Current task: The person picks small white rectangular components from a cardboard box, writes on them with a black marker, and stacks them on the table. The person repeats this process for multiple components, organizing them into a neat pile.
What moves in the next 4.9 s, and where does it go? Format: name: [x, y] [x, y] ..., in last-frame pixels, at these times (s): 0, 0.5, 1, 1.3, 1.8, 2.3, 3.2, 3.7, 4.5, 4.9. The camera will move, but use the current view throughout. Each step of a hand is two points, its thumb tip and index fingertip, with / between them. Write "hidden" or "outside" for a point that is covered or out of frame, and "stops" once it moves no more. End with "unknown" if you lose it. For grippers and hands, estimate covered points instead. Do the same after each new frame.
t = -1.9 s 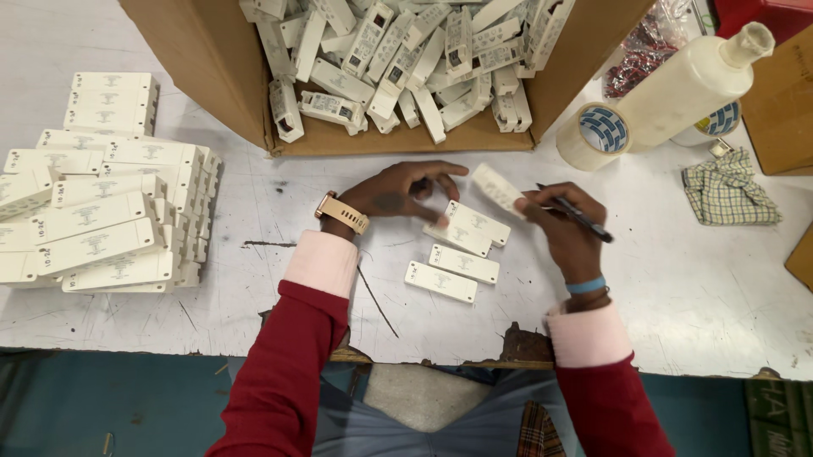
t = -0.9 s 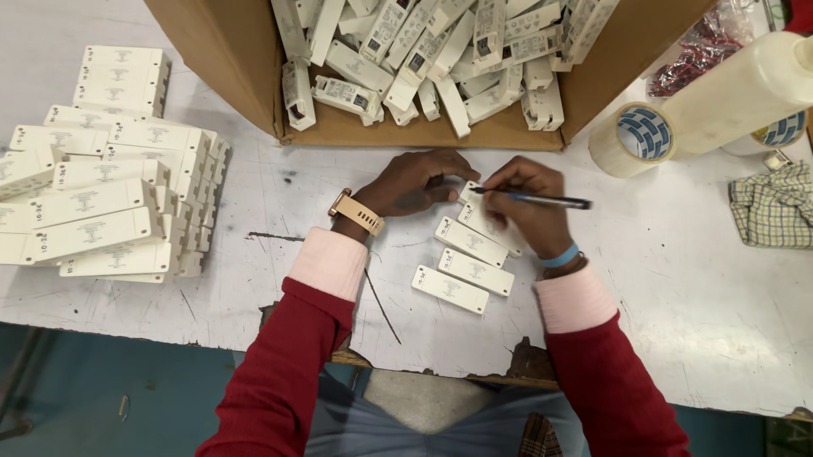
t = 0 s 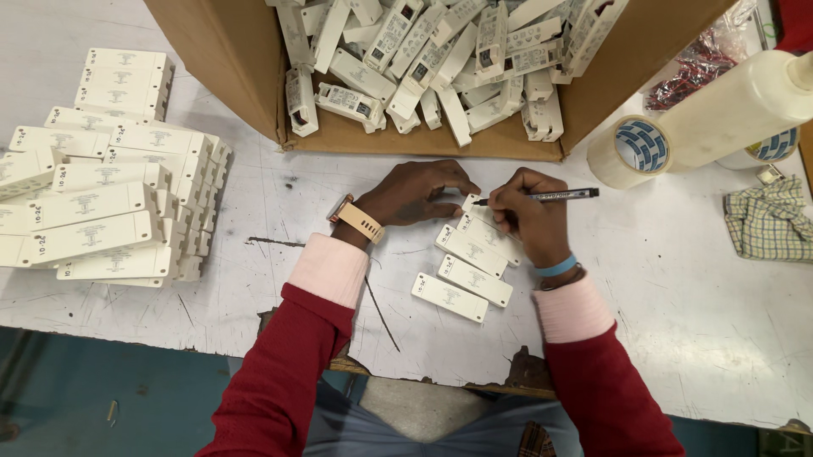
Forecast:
black marker pen: [539, 197] [536, 195] [534, 195] [534, 196] [537, 195] [536, 195] [541, 194] [536, 194] [607, 197] [551, 218]
white rectangular component: [493, 216] [493, 211] [496, 213] [499, 214] [497, 213] [497, 214] [496, 214] [496, 213] [481, 198] [382, 272]
left hand: [460, 218]/[477, 194] [461, 213]/[479, 189] [465, 214]/[482, 191] [463, 215]/[478, 194] [463, 214]/[480, 191] [463, 216]/[480, 192] [462, 214]/[480, 192] [462, 215]/[480, 192] [442, 204]/[455, 172] [347, 278]/[344, 246]
right hand: [500, 196]/[501, 205] [497, 195]/[501, 205] [494, 195]/[501, 206] [495, 195]/[500, 204] [497, 194]/[501, 203] [498, 191]/[503, 203] [502, 188]/[508, 200] [498, 192]/[503, 203] [574, 165]/[570, 161] [512, 196]/[500, 205]

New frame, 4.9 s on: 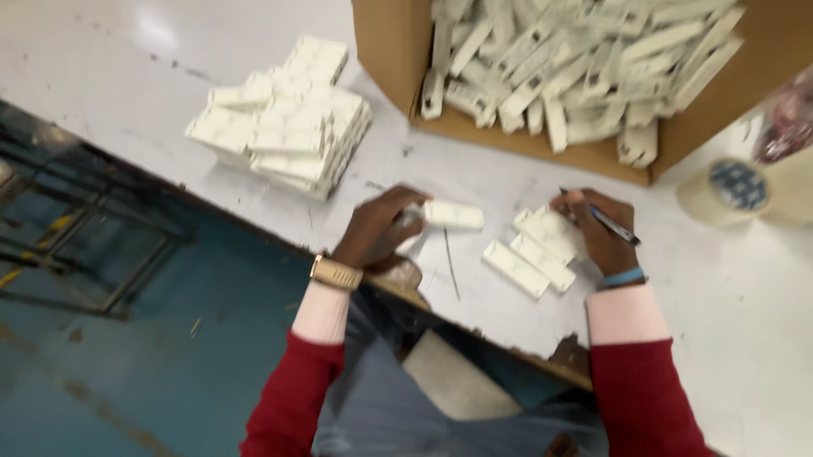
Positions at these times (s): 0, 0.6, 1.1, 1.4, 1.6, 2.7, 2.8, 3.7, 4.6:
black marker pen: [602, 218] [547, 258] [504, 222] [499, 223] [497, 223] [491, 254] [489, 253] [494, 243] [485, 247]
white rectangular component: [452, 216] [441, 233] [283, 101] [293, 120] [294, 119] [277, 129] [277, 129] hidden hidden
white rectangular component: [561, 228] [539, 238] [494, 203] stops
white rectangular component: [545, 237] [525, 243] [487, 209] [481, 208] [481, 208] [441, 215] stops
white rectangular component: [542, 263] [520, 256] [484, 225] [477, 224] [477, 224] [440, 238] [437, 248] [302, 93] [312, 99]
white rectangular component: [514, 269] [502, 265] [466, 227] [460, 229] [460, 229] [425, 253] [419, 260] [297, 106] [306, 112]
left hand: [422, 224]/[427, 198] [418, 238]/[440, 218] [274, 113]/[273, 81] [272, 121]/[292, 103] [271, 120]/[295, 109] [418, 273]/[425, 239] [412, 277]/[419, 247] [287, 109]/[313, 78] [299, 97]/[285, 89]
right hand: [569, 192]/[559, 204] [508, 286]/[527, 233] [464, 247]/[486, 201] [461, 249]/[482, 203] [458, 249]/[478, 203] [456, 238]/[463, 230] [452, 243]/[463, 229] [460, 230]/[462, 219] [452, 248]/[462, 226]

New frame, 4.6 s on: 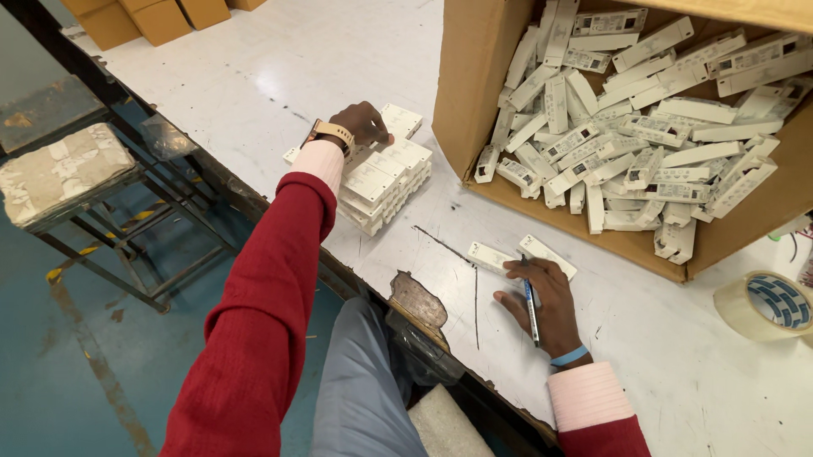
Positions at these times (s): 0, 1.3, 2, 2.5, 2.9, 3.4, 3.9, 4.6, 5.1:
black marker pen: [530, 302] [580, 295] [588, 294] [585, 292] [583, 293] [588, 299] [585, 298] [575, 292] [599, 294]
white rectangular component: [549, 256] [523, 258] [397, 135] [396, 139] hidden hidden hidden hidden hidden
white rectangular component: [495, 259] [506, 266] [391, 146] [390, 149] hidden hidden hidden hidden hidden
white rectangular component: [486, 164] [486, 164] [486, 164] [486, 164] [486, 164] [492, 166] [496, 167] [525, 239] [525, 271]
white rectangular component: [520, 176] [520, 176] [520, 176] [520, 176] [520, 176] [520, 176] [524, 198] [556, 259] [563, 267]
left hand: [393, 143]/[383, 136] [481, 273]/[519, 244] [398, 162]/[416, 139] [416, 147]/[409, 143] [396, 139]/[375, 140] [489, 183]/[490, 176] [513, 211]/[518, 172] [536, 263]/[523, 242] [509, 291]/[502, 239]
right hand: [497, 296]/[511, 277] [552, 267]/[565, 266] [559, 266]/[567, 268] [556, 267]/[564, 269] [554, 268]/[563, 269] [557, 274]/[565, 275] [557, 274]/[564, 275] [541, 283]/[567, 262] [581, 267]/[582, 271]

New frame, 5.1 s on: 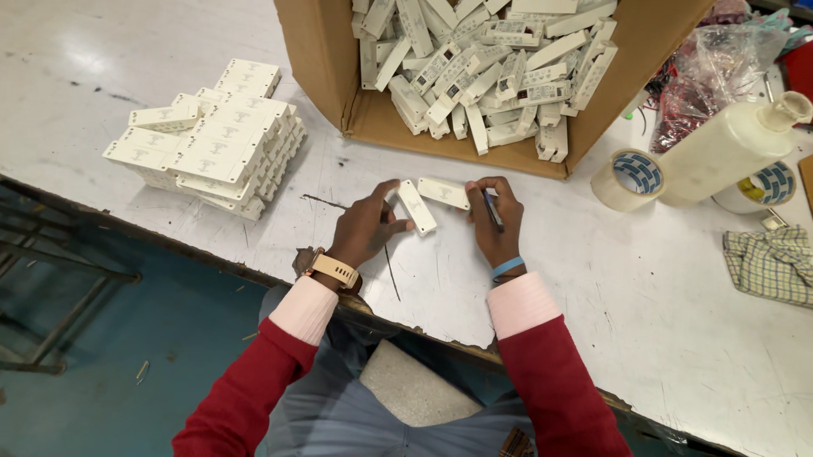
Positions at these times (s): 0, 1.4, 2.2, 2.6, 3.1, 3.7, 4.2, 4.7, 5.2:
black marker pen: [492, 208] [495, 210] [487, 214] [481, 217] [480, 215] [482, 216] [482, 215] [517, 211] [531, 212]
white rectangular component: [415, 207] [482, 188] [464, 200] [461, 199] [463, 198] [455, 203] [454, 207] [459, 212] [484, 211]
white rectangular component: [445, 193] [494, 183] [477, 193] [475, 193] [478, 193] [471, 195] [466, 197] [470, 198] [495, 198]
white rectangular component: hidden [430, 199] [407, 194] [427, 218] [446, 207] [445, 211] [442, 220] [450, 225] [475, 228]
white rectangular component: hidden [428, 217] [417, 255] [417, 255] [428, 254] [427, 233] [432, 231] [440, 235] [465, 237]
left hand: [413, 230]/[394, 181] [421, 189]/[415, 218] [409, 196]/[399, 188] [422, 209]/[415, 208] [436, 260]/[425, 224] [429, 244]/[414, 221] [426, 256]/[413, 207] [430, 259]/[426, 194] [444, 255]/[491, 174]
right hand: [470, 187]/[473, 190] [475, 205]/[497, 186] [457, 210]/[480, 193] [449, 211]/[477, 196] [436, 226]/[478, 191] [441, 226]/[475, 195] [439, 229]/[471, 193] [507, 181]/[502, 181] [526, 177]/[517, 181]

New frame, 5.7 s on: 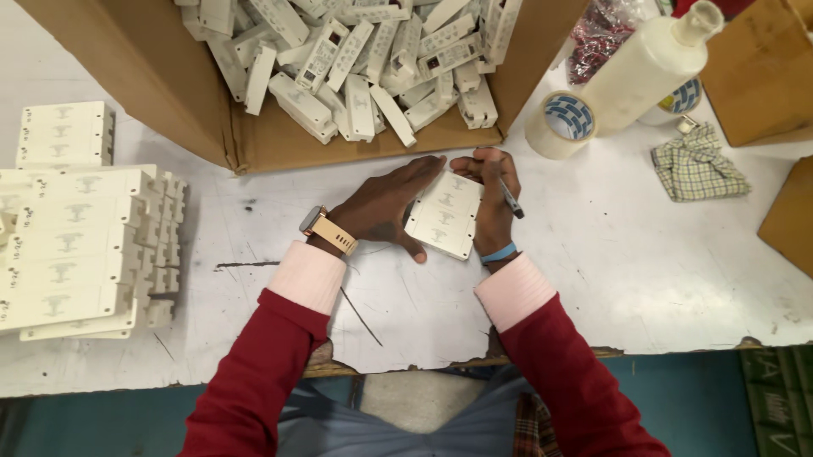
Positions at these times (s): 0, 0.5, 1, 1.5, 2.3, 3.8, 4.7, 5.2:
black marker pen: [507, 192] [512, 191] [508, 192] [509, 192] [464, 233] stops
white rectangular component: [438, 237] [433, 236] [435, 241] [427, 250] stops
left hand: [418, 267]/[440, 159] [417, 266]/[435, 152] [419, 266]/[437, 155] [407, 276]/[432, 154] [402, 274]/[434, 173] [398, 269]/[437, 174] stops
right hand: [494, 156]/[477, 158] [512, 150]/[483, 154] [499, 155]/[475, 159] [499, 153]/[477, 165] [429, 225]/[419, 220] [438, 233]/[434, 236] [433, 231]/[434, 237] [429, 229]/[434, 238]

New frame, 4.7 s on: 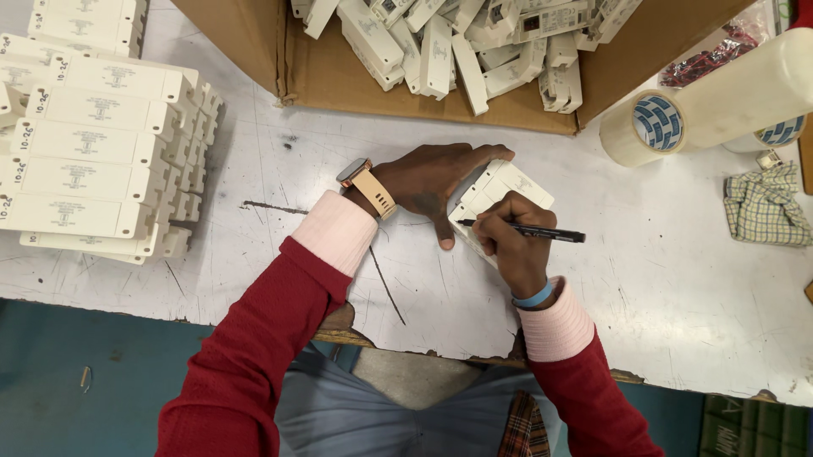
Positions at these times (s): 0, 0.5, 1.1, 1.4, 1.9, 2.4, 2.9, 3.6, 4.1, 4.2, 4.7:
black marker pen: [523, 230] [522, 228] [524, 226] [529, 227] [528, 223] [536, 216] [535, 212] stops
right hand: [486, 219]/[486, 226] [482, 216]/[487, 227] [488, 213]/[491, 224] [494, 212]/[495, 223] [490, 213]/[494, 224] [501, 201]/[503, 212] [500, 197]/[505, 211] [501, 195]/[507, 208] stops

